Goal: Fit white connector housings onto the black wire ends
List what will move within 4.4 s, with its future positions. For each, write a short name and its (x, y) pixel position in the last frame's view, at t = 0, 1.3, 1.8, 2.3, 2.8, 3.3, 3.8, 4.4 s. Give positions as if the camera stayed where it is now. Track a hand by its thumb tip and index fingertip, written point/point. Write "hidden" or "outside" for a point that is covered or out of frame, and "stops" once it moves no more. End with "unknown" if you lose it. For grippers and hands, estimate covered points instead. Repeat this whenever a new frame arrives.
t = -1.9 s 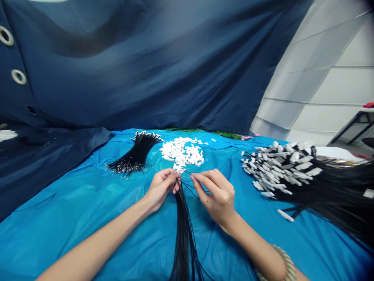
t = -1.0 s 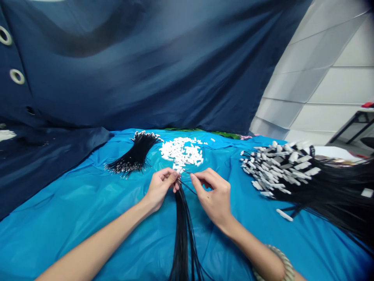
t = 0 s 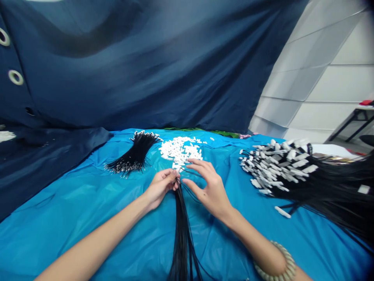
left hand: (178, 171)/(180, 177) (176, 170)/(179, 175) (176, 170)/(180, 175) (176, 169)/(180, 176) (176, 168)/(180, 176) (177, 169)/(181, 176) (179, 171)/(183, 177) (183, 178)/(186, 184)
right hand: (187, 180)/(186, 169) (186, 194)/(176, 194) (188, 184)/(181, 182) (239, 150)/(237, 142) (194, 176)/(191, 177) (194, 176)/(190, 177) (193, 178)/(190, 177) (191, 183)/(192, 189)

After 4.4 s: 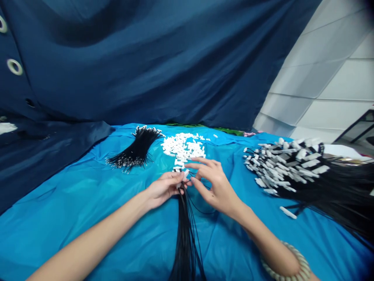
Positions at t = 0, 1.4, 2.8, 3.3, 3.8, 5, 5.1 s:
left hand: (186, 174)/(189, 181) (181, 167)/(184, 172) (181, 166)/(184, 171) (182, 168)/(185, 172) (183, 168)/(186, 172) (184, 170)/(187, 176) (185, 172)/(187, 178)
right hand: (195, 180)/(196, 186) (192, 192)/(184, 188) (199, 173)/(197, 179) (200, 172)/(196, 178) (199, 171)/(196, 179) (196, 178)/(199, 185) (196, 179)/(197, 186)

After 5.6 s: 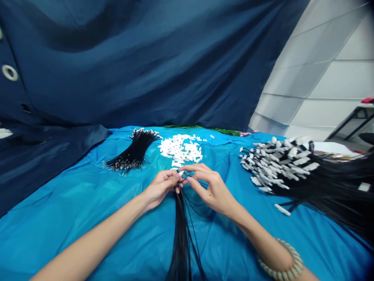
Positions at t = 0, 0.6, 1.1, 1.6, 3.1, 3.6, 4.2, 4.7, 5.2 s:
left hand: (182, 175)/(184, 180) (176, 168)/(180, 172) (173, 166)/(177, 169) (174, 167)/(178, 171) (175, 165)/(179, 170) (174, 166)/(178, 170) (177, 168)/(181, 173) (182, 175)/(186, 181) (174, 167)/(177, 169)
right hand: (190, 180)/(186, 188) (193, 184)/(193, 185) (188, 183)/(179, 180) (188, 186)/(181, 184) (195, 175)/(191, 175) (193, 174)/(191, 176) (192, 176)/(191, 177) (190, 180)/(188, 185) (185, 192)/(178, 193)

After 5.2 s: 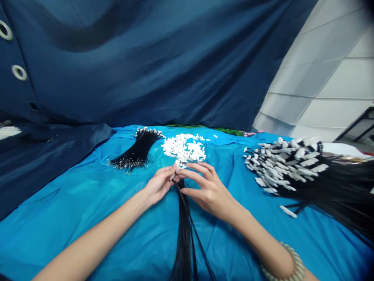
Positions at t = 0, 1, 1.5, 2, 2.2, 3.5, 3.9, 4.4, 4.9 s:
left hand: (177, 165)/(181, 168) (179, 165)/(182, 169) (179, 165)/(181, 170) (180, 166)/(181, 170) (179, 165)/(181, 170) (187, 177)/(189, 182) (186, 174)/(190, 178) (178, 165)/(182, 169) (173, 163)/(178, 167)
right hand: (189, 191)/(181, 192) (200, 171)/(200, 178) (201, 169)/(200, 179) (200, 168)/(198, 175) (199, 168)/(198, 175) (194, 180)/(193, 188) (194, 177)/(190, 182) (196, 179)/(198, 184) (189, 189)/(183, 194)

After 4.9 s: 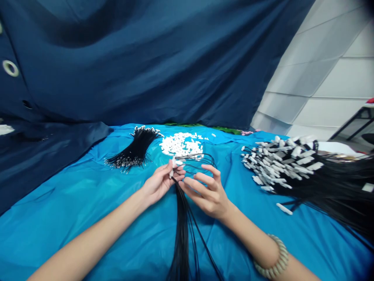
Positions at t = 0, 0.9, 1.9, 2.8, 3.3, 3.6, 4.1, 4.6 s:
left hand: (172, 162)/(177, 166) (175, 164)/(176, 170) (177, 165)/(183, 171) (180, 168)/(185, 171) stops
right hand: (188, 188)/(181, 193) (181, 192)/(175, 195) (248, 147)/(246, 134) (195, 174)/(192, 178) (195, 175)/(192, 179) (195, 176)/(191, 180) (194, 176)/(191, 180) (190, 177)/(187, 177)

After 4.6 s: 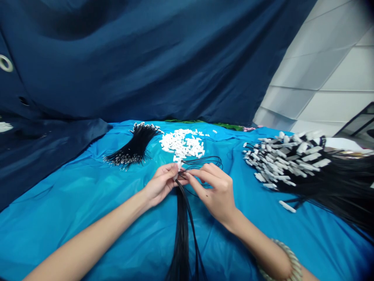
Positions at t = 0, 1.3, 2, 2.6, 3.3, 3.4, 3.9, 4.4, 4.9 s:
left hand: (181, 166)/(184, 170) (175, 161)/(181, 166) (177, 162)/(183, 167) (176, 161)/(182, 167) (178, 162)/(183, 167) (178, 162)/(183, 167) (178, 162)/(183, 167) (180, 164)/(184, 168) (173, 159)/(180, 163)
right hand: (190, 175)/(186, 175) (187, 187)/(180, 187) (206, 165)/(201, 164) (194, 177)/(189, 174) (195, 173)/(193, 175) (195, 172)/(192, 175) (194, 172)/(190, 177) (192, 173)/(189, 180) (191, 185)/(192, 184)

